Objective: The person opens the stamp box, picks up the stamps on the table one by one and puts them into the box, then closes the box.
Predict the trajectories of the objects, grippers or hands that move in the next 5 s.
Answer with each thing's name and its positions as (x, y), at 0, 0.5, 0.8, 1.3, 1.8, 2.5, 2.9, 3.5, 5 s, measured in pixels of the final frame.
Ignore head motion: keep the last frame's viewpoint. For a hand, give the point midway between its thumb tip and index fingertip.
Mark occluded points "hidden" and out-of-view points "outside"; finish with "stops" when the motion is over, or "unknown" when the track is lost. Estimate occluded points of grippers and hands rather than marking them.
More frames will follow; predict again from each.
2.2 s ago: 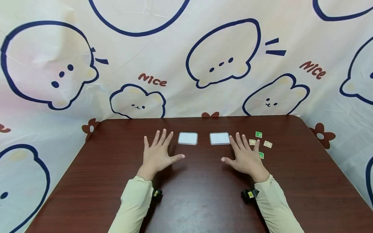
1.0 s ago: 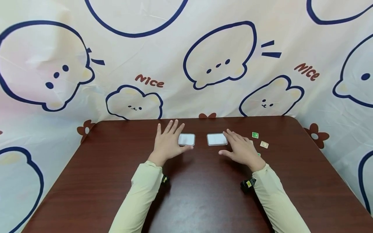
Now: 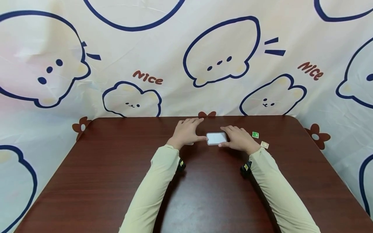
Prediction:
clear plastic box lid: (217, 138) (217, 138) (217, 138) (217, 138) (217, 138) (216, 139) (216, 138) (218, 144) (222, 166)
left hand: (202, 128) (207, 132) (208, 133) (209, 136) stops
right hand: (216, 137) (216, 138) (215, 139) (215, 139) (216, 139) (217, 139) (219, 138) (219, 145) (223, 165)

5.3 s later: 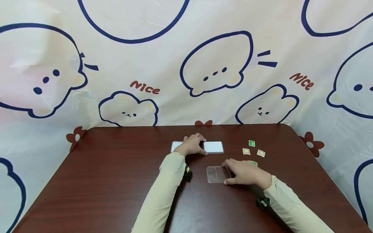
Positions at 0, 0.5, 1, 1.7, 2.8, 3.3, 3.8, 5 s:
left hand: (204, 147) (194, 143) (181, 144) (172, 147) stops
right hand: (220, 175) (218, 171) (208, 158) (189, 150) (183, 148) stops

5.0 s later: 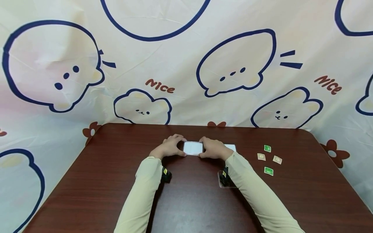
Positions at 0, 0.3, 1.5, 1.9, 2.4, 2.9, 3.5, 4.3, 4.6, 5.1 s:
clear plastic box lid: (193, 148) (193, 148) (193, 148) (192, 148) (193, 148) (193, 147) (196, 152) (192, 176) stops
right hand: (195, 149) (195, 149) (195, 149) (194, 149) (194, 147) (195, 146) (198, 153) (195, 176) stops

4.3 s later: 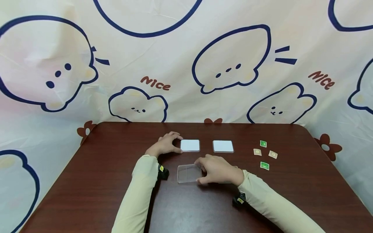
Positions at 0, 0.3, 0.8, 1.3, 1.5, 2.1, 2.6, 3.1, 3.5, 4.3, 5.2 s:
clear plastic box lid: (189, 173) (189, 177) (190, 175) (190, 174) (190, 174) (196, 176) stops
left hand: (179, 146) (179, 146) (179, 145) (179, 145) (179, 145) (181, 143) (188, 138) (200, 137) (210, 139) (213, 141) (212, 145)
right hand: (192, 173) (192, 176) (193, 175) (193, 173) (193, 173) (197, 167) (214, 153) (233, 148) (243, 148) (252, 151) (253, 151)

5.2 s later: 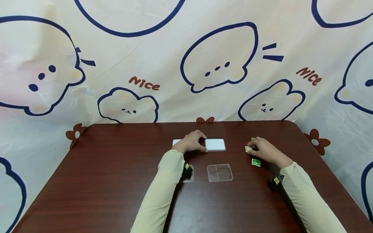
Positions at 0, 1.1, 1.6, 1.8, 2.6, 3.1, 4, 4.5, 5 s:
yellow stamp: (248, 149) (235, 147) (221, 144) (217, 143) (211, 144) stops
right hand: (245, 149) (231, 147) (216, 144) (211, 144) (206, 144) (219, 143) (260, 150) stops

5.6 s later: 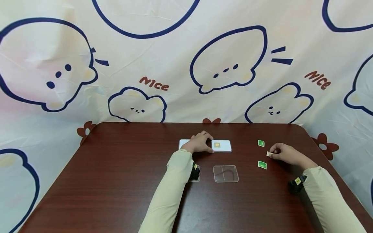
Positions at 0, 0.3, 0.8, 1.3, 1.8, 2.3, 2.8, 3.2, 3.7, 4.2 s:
yellow stamp: (270, 154) (270, 154) (263, 150) (247, 145) (236, 145) (228, 144) stops
right hand: (266, 155) (265, 155) (258, 150) (243, 145) (231, 144) (225, 144) (223, 145) (223, 145) (228, 143) (240, 146)

